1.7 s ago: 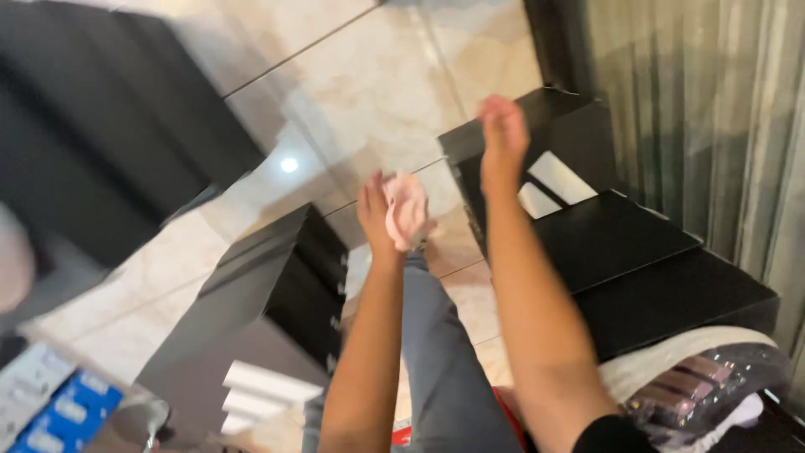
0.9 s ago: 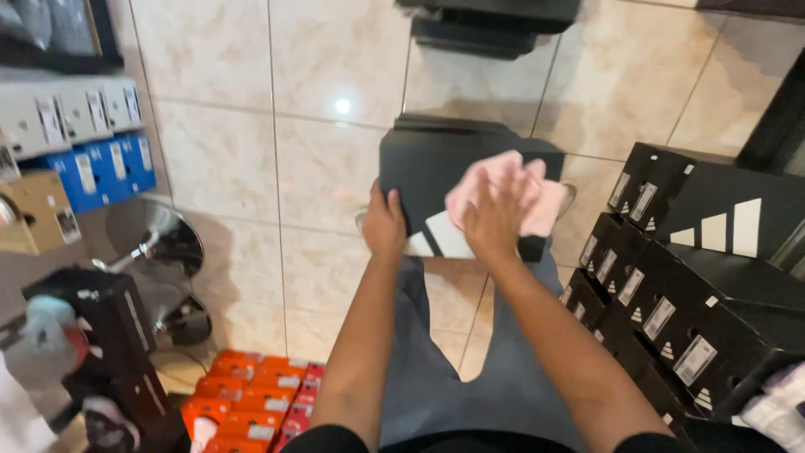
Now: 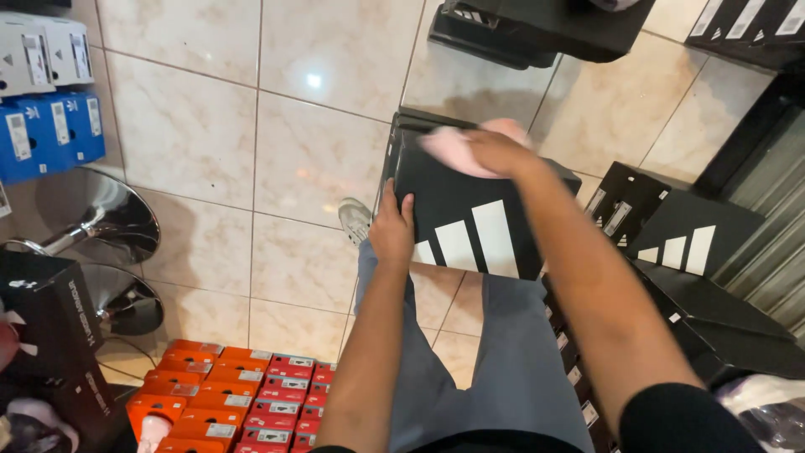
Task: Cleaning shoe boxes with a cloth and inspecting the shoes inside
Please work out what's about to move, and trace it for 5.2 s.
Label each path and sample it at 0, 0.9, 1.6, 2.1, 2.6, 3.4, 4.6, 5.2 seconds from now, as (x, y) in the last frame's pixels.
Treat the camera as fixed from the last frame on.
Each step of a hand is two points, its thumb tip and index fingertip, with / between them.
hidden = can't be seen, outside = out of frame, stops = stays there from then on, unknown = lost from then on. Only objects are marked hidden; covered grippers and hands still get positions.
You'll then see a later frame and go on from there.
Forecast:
pink cloth: (472, 147) (525, 195) (516, 185) (552, 194) (518, 278) (420, 286) (365, 298) (504, 117)
black Adidas shoe box: (475, 208) (474, 209) (473, 206) (467, 205) (472, 209) (474, 208) (468, 238) (493, 180)
left hand: (410, 197)/(391, 180) (396, 189)/(397, 166) (408, 190)/(395, 170) (407, 189)/(387, 173) (404, 189)/(386, 173) (424, 306)/(427, 269) (363, 245)/(371, 252) (545, 154)/(538, 117)
right hand: (461, 135)/(461, 139) (476, 216)/(478, 185) (476, 205)/(485, 177) (543, 207)/(559, 175) (548, 248)/(540, 225) (432, 268)/(405, 270) (526, 253)/(552, 218) (566, 194)/(605, 162)

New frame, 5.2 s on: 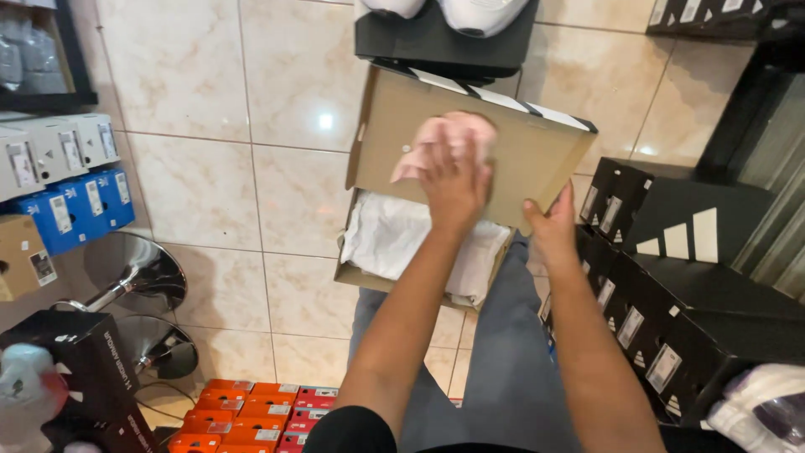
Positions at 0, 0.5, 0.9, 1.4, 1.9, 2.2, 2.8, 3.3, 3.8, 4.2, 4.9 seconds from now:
pink cloth: (447, 143) (400, 135) (401, 128) (459, 156) (495, 223) (300, 354) (317, 289) (530, 304) (628, 266) (648, 265) (639, 190)
black Adidas shoe box: (453, 201) (436, 200) (434, 204) (437, 201) (439, 208) (425, 262) (419, 265) (637, 233) (721, 235) (722, 240) (715, 244)
left hand: (492, 171)/(476, 139) (437, 139)/(416, 113) (439, 135)/(437, 115) (472, 173)/(481, 159) (486, 234)/(498, 224) (316, 320)/(315, 330) (359, 271)/(352, 255) (576, 273)/(538, 253) (675, 232)/(635, 236) (690, 233)/(648, 232) (634, 157)/(619, 169)
right hand: (523, 205)/(556, 170) (514, 214)/(539, 180) (515, 218)/(538, 185) (517, 219)/(535, 188) (516, 235)/(536, 204) (532, 272)/(524, 265) (472, 270)/(494, 248) (754, 213)/(732, 216) outside/(800, 211) (801, 219)/(803, 218) (757, 172)/(740, 158)

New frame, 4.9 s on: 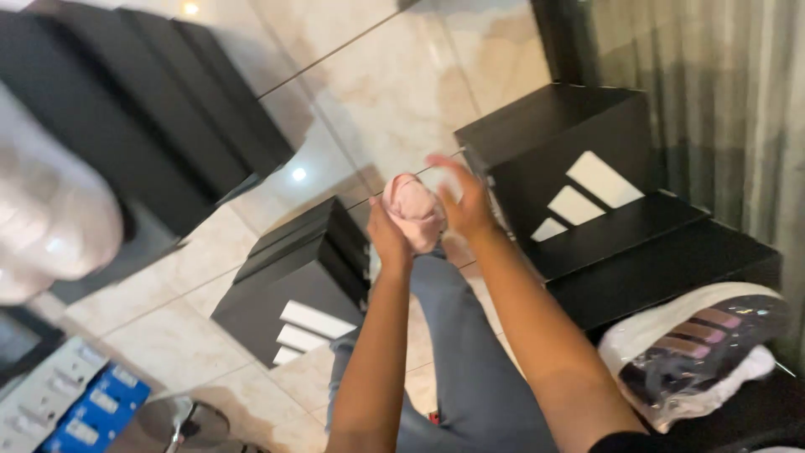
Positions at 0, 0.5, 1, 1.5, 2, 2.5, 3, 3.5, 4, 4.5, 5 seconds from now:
pink cloth: (415, 211) (298, 317) (224, 303) (277, 260) (291, 266) (278, 339) (245, 305) (305, 263) (352, 249) (375, 320) (353, 325)
black Adidas shoe box: (289, 308) (289, 308) (327, 280) (315, 293) (318, 296) (313, 300) (308, 295) (296, 300) stops
left hand: (378, 196)/(394, 197) (242, 344)/(227, 338) (256, 331)/(248, 319) (255, 330)/(243, 321) (256, 332)/(246, 322) (246, 338)/(240, 324) stops
right hand: (446, 181)/(434, 168) (297, 346)/(290, 324) (227, 326)/(214, 309) (257, 275)/(283, 257) (272, 280)/(300, 268) (281, 358)/(263, 346) (248, 333)/(236, 310) (298, 291)/(303, 278) (333, 253)/(359, 241) (373, 305)/(363, 292) (396, 297)/(380, 285)

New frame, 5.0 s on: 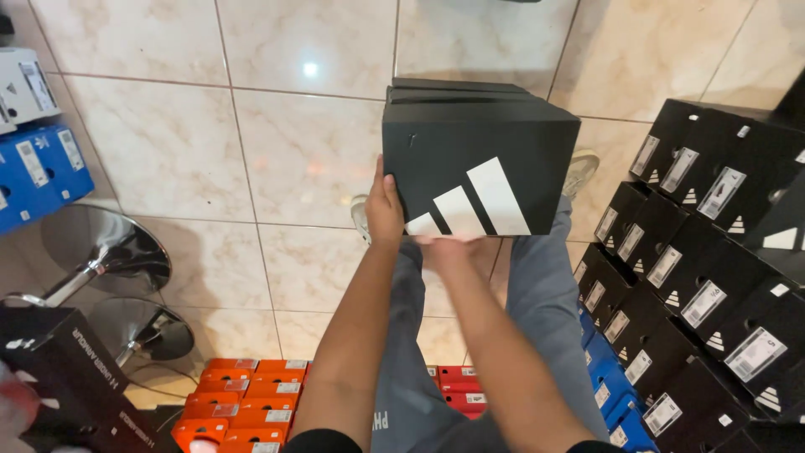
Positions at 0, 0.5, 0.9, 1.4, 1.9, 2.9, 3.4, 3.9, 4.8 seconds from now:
pink cloth: (438, 240) (397, 259) (415, 262) (393, 139) (395, 232) (544, 86) (524, 80) (475, 60) (345, 229)
black Adidas shoe box: (478, 174) (472, 169) (463, 170) (475, 171) (474, 168) (502, 123) (493, 123) (489, 128) (465, 187)
left hand: (389, 177)/(381, 154) (382, 175)/(373, 152) (420, 261)/(424, 238) (363, 106)/(365, 103) (379, 217)/(366, 208) (594, 121)/(569, 104) (573, 107)/(555, 101) (554, 97)/(533, 69) (299, 214)/(333, 227)
right hand: (520, 234)/(495, 214) (408, 246)/(398, 253) (436, 238)/(421, 245) (491, 202)/(572, 152) (489, 200)/(571, 157) (679, 153)/(653, 93) (671, 149)/(635, 105) (653, 166)/(632, 116) (566, 269)/(548, 227)

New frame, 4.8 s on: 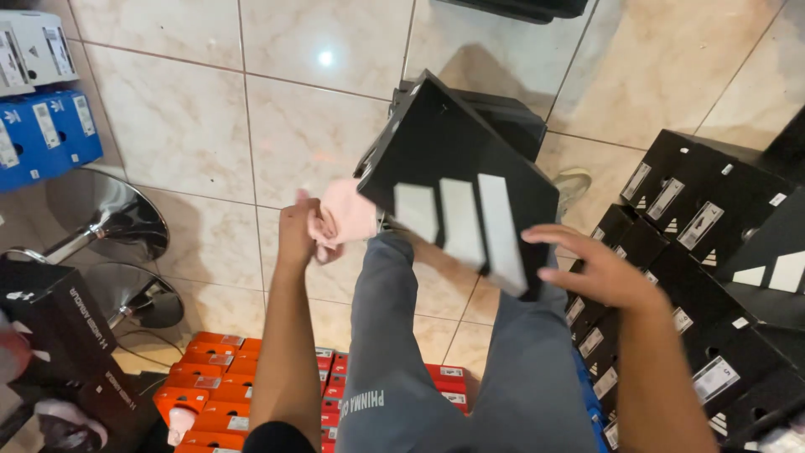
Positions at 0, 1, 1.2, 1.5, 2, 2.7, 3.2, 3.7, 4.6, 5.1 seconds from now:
pink cloth: (342, 216) (393, 225) (445, 256) (620, 308) (797, 319) (777, 319) (769, 295) (579, 236) (489, 126) (438, 117)
black Adidas shoe box: (459, 189) (466, 180) (517, 199) (713, 257) outside (804, 281) (795, 279) (795, 279) hidden hidden
left hand: (300, 197)/(331, 213) (413, 189)/(402, 180) (461, 215)/(444, 208) (646, 254)/(603, 250) outside/(795, 264) outside/(768, 264) (791, 255)/(750, 257) (574, 215)/(574, 224) (416, 148)/(406, 120) (412, 147)/(408, 119)
right hand: (543, 276)/(532, 235) (526, 192)/(550, 167) (607, 192)/(608, 181) outside outside outside outside (554, 266)/(596, 218) (472, 150)/(471, 124) (422, 129)/(419, 104)

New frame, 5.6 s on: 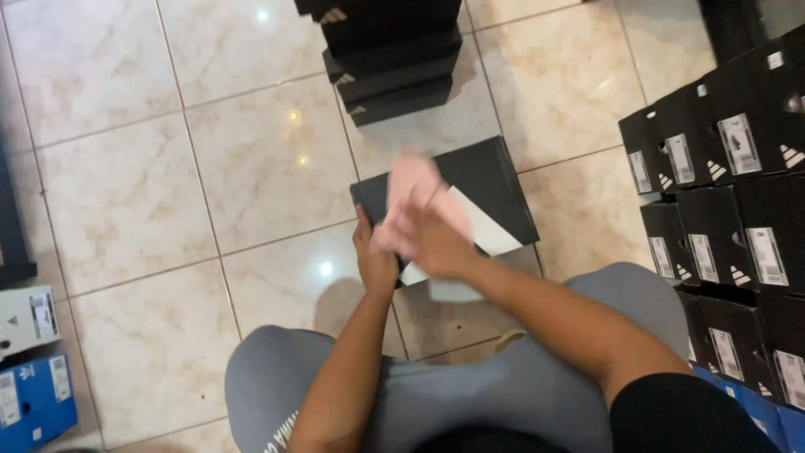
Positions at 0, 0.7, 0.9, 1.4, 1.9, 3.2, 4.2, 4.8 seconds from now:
pink cloth: (415, 201) (534, 204) (537, 250) (477, 267) (420, 319) (375, 156) (357, 253) (356, 241)
black Adidas shoe box: (447, 211) (448, 217) (447, 221) (450, 219) (454, 215) (442, 212) (439, 229) (439, 190)
left hand: (378, 226)/(358, 206) (387, 227)/(360, 210) (387, 228)/(360, 211) (388, 227)/(359, 209) (391, 225)/(362, 206) (435, 153)/(427, 152) (356, 220)/(347, 232) (336, 198)/(345, 207)
right hand: (416, 242)/(407, 228) (529, 184)/(532, 185) (562, 241)/(540, 241) (506, 261)/(483, 246) (423, 286)/(415, 294) (489, 195)/(509, 177) (488, 198)/(502, 193) (495, 156)/(507, 118)

